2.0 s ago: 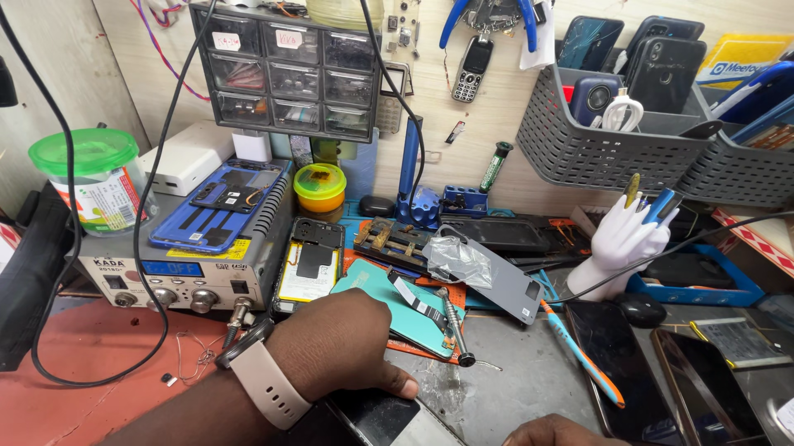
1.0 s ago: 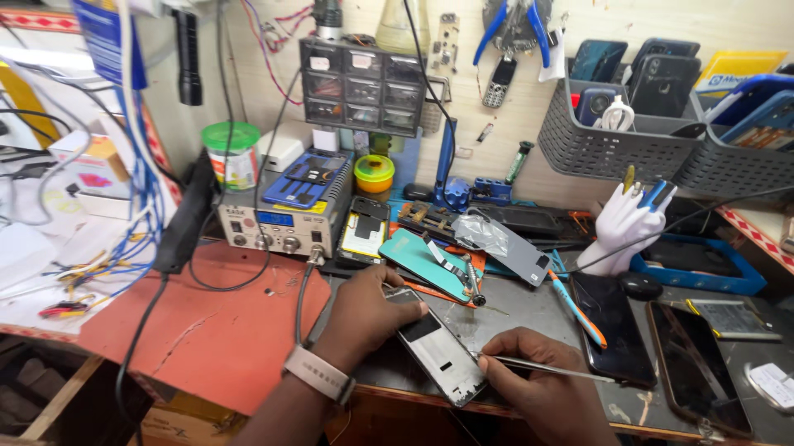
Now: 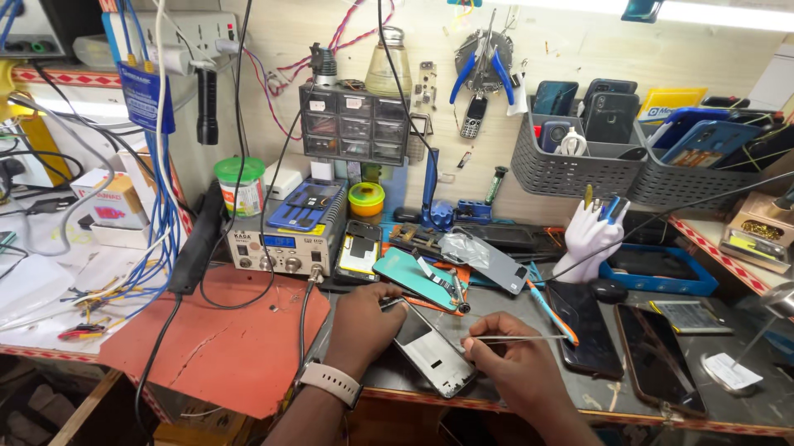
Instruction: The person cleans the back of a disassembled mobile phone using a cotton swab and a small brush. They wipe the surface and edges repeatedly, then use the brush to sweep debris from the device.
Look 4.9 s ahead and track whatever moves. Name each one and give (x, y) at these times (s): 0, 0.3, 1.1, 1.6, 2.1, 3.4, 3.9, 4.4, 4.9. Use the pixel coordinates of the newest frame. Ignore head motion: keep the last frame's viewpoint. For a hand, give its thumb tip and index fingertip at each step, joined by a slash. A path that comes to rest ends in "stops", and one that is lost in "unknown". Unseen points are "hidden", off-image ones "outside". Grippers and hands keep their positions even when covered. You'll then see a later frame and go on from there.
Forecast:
disassembled phone frame, silver and black: (428, 351) (429, 354) (420, 358) stops
slim silver metal scraper: (515, 338) (510, 339) (502, 336) (488, 333) (492, 335) (492, 331) (470, 317) (485, 297) (508, 313)
left hand: (404, 307)/(397, 293) (404, 311)/(401, 296) (393, 307)/(390, 296) stops
right hand: (467, 344)/(469, 338) (463, 346)/(469, 344) (456, 348)/(456, 344) (449, 343)/(451, 343) (453, 347)/(455, 348) (445, 343)/(446, 342) (429, 330)/(430, 328) (459, 313)/(470, 300) (560, 272)/(578, 267)

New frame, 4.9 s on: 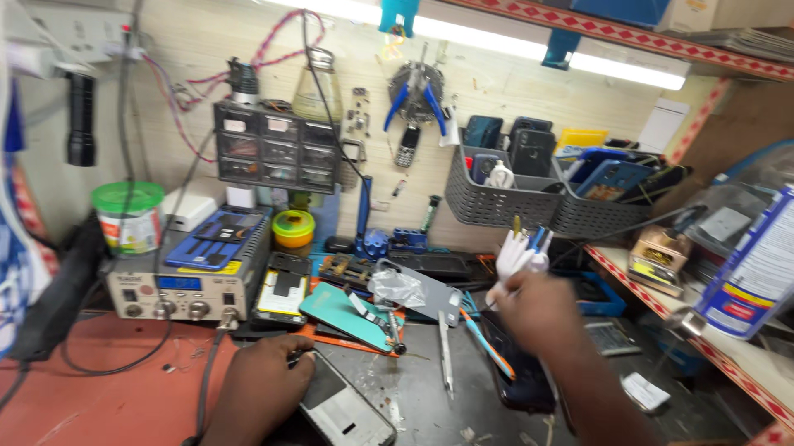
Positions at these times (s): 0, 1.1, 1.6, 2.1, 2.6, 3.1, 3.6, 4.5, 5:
thin white-handled stick tool: hidden hidden (548, 188) (443, 376) (430, 375) (454, 422) (456, 433) stops
right hand: (490, 299)/(506, 292) (525, 228)/(529, 221) (574, 151)/(579, 159) (461, 332)/(474, 313) (415, 395)/(418, 390) (412, 416)/(412, 406) (408, 425)/(415, 415) (416, 427)/(416, 418) (416, 428)/(415, 421)

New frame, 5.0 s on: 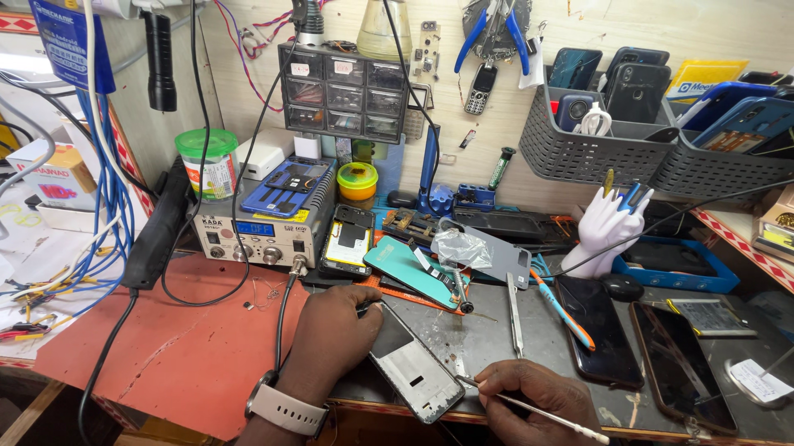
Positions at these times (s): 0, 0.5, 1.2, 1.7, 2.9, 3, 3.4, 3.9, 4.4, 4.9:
disassembled phone frame, silver and black: (409, 364) (410, 365) (407, 369) (406, 372) (408, 373) (407, 374) (408, 370) (406, 379) (411, 373) (418, 408)
thin white-handled stick tool: (533, 408) (534, 397) (528, 366) (528, 371) (528, 377) (526, 378) (513, 368) (490, 373) (528, 386) (512, 385)
left hand: (377, 309)/(377, 294) (377, 310)/(375, 298) (359, 316)/(355, 305) (356, 313)/(358, 307) (356, 317)/(362, 311) (355, 317)/(361, 311) (353, 319)/(360, 312) (357, 319)/(363, 314) (357, 319)/(365, 308) outside/(382, 337)
right hand: (487, 398)/(486, 391) (487, 387)/(483, 379) (468, 364)/(482, 367) (466, 371)/(477, 373) (468, 376)/(479, 374) (465, 376)/(477, 374) (455, 366)/(470, 369) (442, 367)/(458, 365) (491, 376)/(482, 356) (479, 374)/(482, 362)

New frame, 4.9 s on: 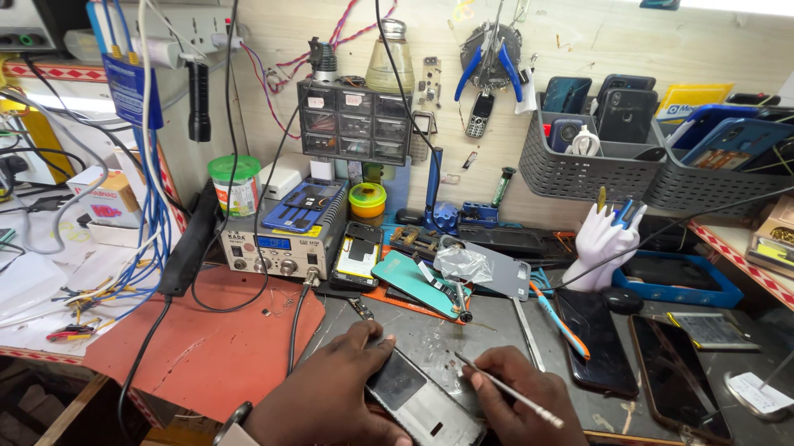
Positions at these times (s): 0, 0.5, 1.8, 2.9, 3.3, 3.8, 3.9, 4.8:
disassembled phone frame, silver and black: (419, 405) (424, 388) (417, 386) (409, 382) (414, 383) stops
thin white-handled stick tool: (507, 389) (530, 411) (484, 398) (470, 388) (477, 392) (473, 387) (476, 388) (513, 395)
left hand: (402, 441)/(388, 342) (368, 396)/(397, 342) (400, 415)/(395, 351) stops
right hand: (477, 377)/(480, 367) (498, 399)/(507, 393) (487, 402)/(504, 405) (444, 381)/(458, 381) (479, 398)/(494, 400) (451, 382)/(465, 382) (453, 383)/(469, 384) (477, 386)/(494, 388)

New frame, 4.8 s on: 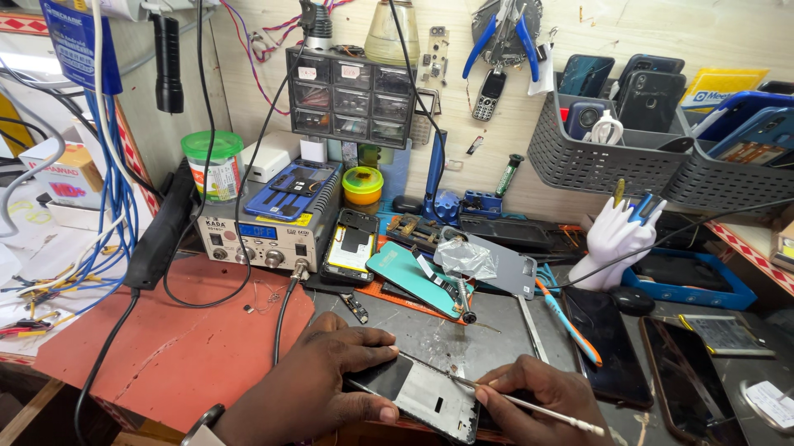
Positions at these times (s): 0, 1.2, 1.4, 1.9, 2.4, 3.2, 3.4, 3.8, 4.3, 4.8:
disassembled phone frame, silver and black: (416, 391) (413, 393) (412, 393) (407, 390) (398, 389) (401, 385) (398, 383) (395, 381) (392, 386) (400, 395)
thin white-handled stick tool: (521, 403) (501, 393) (501, 392) (481, 375) (442, 358) (451, 359) (432, 345) (429, 344) (427, 346) (442, 357)
left hand: (393, 425)/(391, 354) (391, 425)/(387, 351) (395, 426)/(384, 356) (386, 424)/(378, 364) (381, 419)/(375, 364) (378, 420)/(369, 363) (378, 418)/(369, 366) (376, 415)/(368, 368) (372, 421)/(369, 369) (373, 422)/(375, 372)
right hand: (481, 392)/(499, 393) (468, 387)/(480, 383) (467, 387)/(480, 385) (445, 372)/(460, 373) (410, 360)/(425, 354) (421, 364)/(431, 356) (405, 353)/(419, 349) (403, 351)/(417, 348) (397, 351)/(412, 345) (405, 357)/(421, 351)

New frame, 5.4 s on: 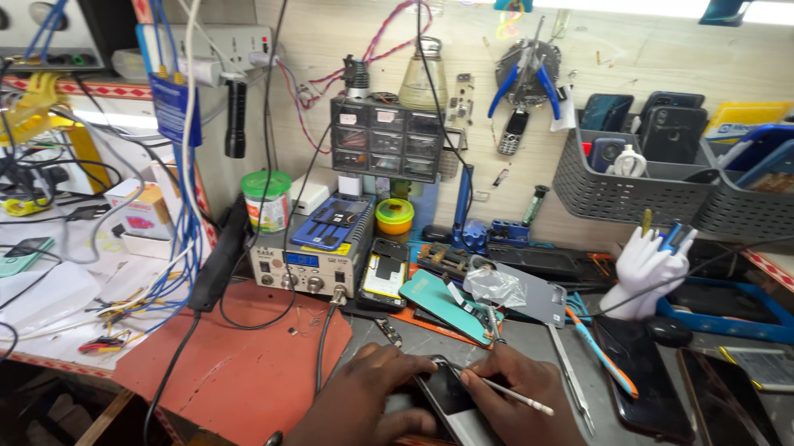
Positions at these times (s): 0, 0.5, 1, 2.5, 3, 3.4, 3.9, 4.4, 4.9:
disassembled phone frame, silver and black: (458, 410) (469, 411) (477, 413) (484, 417) (487, 415) (484, 412) stops
thin white-handled stick tool: (500, 388) (505, 378) (538, 403) (569, 410) (616, 441) (557, 403) (569, 423) (539, 394) (521, 356)
left hand: (427, 427)/(427, 370) (422, 392)/(435, 362) (421, 393)/(431, 375) (419, 400)/(430, 380) (421, 393)/(432, 372) (416, 397)/(427, 378) stops
right hand: (468, 378)/(480, 370) (466, 370)/(482, 374) (493, 389)/(513, 392) (513, 403)/(533, 408) (550, 429)/(570, 433) (510, 412)/(523, 401) (527, 416)/(550, 424) (493, 388)/(514, 392) (479, 363)/(484, 357)

